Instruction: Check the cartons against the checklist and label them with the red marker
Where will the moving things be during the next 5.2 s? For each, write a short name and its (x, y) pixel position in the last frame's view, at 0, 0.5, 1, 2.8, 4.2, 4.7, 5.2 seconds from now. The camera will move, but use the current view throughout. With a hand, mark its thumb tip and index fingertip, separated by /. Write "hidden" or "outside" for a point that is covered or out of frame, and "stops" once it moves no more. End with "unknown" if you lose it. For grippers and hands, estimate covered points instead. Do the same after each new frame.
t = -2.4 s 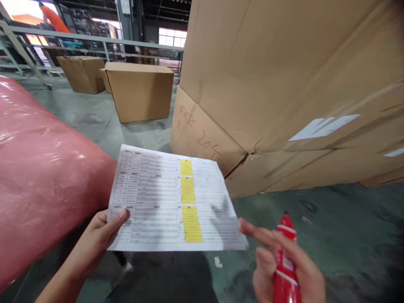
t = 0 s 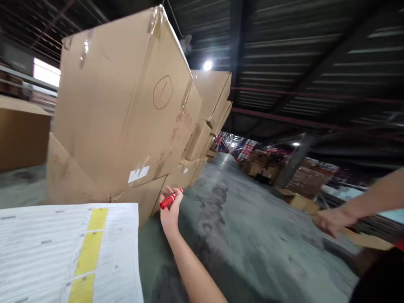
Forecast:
printed checklist with yellow column: hidden hidden (156, 214) (149, 228) (149, 230) (152, 227) (152, 226)
red marker: (172, 199) (171, 179) (177, 161) (182, 196) stops
right hand: (161, 196)/(169, 191) (162, 182)/(168, 173) (169, 164)/(175, 158) (169, 201)/(170, 193) stops

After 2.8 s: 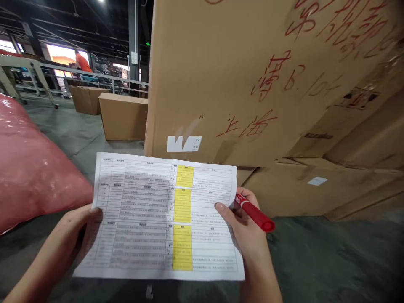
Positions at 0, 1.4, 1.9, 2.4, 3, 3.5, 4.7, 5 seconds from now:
printed checklist with yellow column: (163, 217) (161, 219) (166, 217) (167, 218) (166, 226) (164, 223) (160, 222) (163, 224)
red marker: (254, 212) (248, 209) (250, 209) (249, 208) (245, 209) (242, 208) stops
left hand: (104, 207)/(115, 207) (108, 207)/(114, 201) (109, 207)/(114, 205) (112, 210)/(114, 205) (124, 222)/(129, 208) (125, 222)/(127, 211) (127, 220)/(127, 209) (126, 221)/(128, 207)
right hand: (216, 202)/(229, 193) (213, 200)/(225, 192) (213, 199)/(227, 191) (212, 198)/(227, 191) (207, 201)/(222, 192) stops

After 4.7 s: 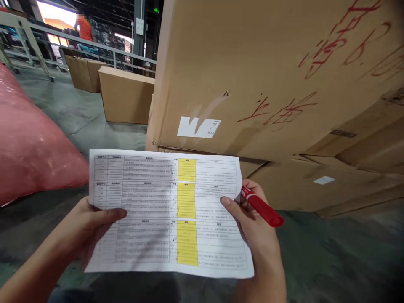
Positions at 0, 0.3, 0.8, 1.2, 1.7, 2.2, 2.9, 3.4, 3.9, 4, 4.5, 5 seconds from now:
printed checklist with yellow column: (167, 212) (170, 214) (170, 214) (170, 213) (171, 212) (165, 212) (168, 211) (157, 212) (151, 212) (151, 211) (155, 214) (158, 214)
red marker: (261, 206) (261, 206) (262, 206) (262, 206) (261, 206) (259, 204) (273, 205) (297, 232) (202, 243) (188, 245) (195, 245) (200, 242)
left hand: (130, 208)/(130, 195) (130, 209)/(131, 193) (130, 207)/(132, 192) (131, 207)/(131, 191) (131, 207)/(131, 192) (131, 207)/(130, 193) (131, 206)/(130, 195) (130, 206)/(126, 192) (122, 208)/(120, 188) (121, 209)/(118, 186) (121, 208)/(122, 190) (126, 205)/(126, 191)
right hand: (222, 195)/(235, 186) (221, 194)/(235, 186) (222, 194)/(235, 185) (221, 194)/(235, 185) (220, 194)/(234, 185) (224, 193)/(237, 184) (241, 192)/(264, 185) (250, 210)/(283, 204) unknown

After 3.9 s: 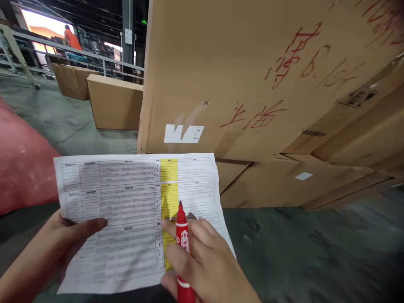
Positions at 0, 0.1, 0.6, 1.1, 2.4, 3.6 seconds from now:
printed checklist with yellow column: (140, 221) (140, 220) (144, 222) (146, 222) (152, 219) (150, 218)
red marker: (189, 249) (175, 252) (182, 251) (187, 247) (185, 244) (193, 244)
left hand: (108, 220)/(107, 198) (107, 221)/(106, 196) (107, 220)/(109, 200) (112, 217)/(113, 202) (115, 217)/(117, 201) (116, 215)/(118, 201)

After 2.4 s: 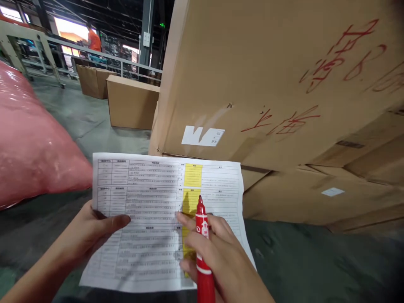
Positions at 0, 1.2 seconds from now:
red marker: (203, 249) (212, 250)
right hand: (192, 250)/(184, 245) (198, 246)/(193, 250)

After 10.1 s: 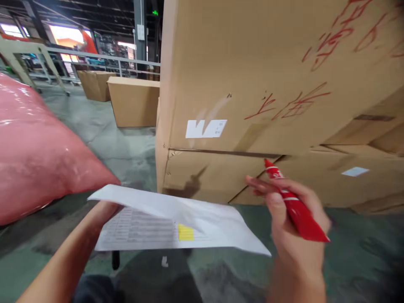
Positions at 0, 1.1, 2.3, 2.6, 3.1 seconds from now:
printed checklist with yellow column: (180, 221) (173, 205) (173, 217) stops
red marker: (293, 202) (256, 185) (258, 191) stops
left hand: (138, 200)/(135, 201) (123, 192)/(129, 194) (136, 192)/(136, 189) stops
right hand: (270, 195)/(276, 180) (222, 180)/(240, 174) (225, 187)/(240, 179) stops

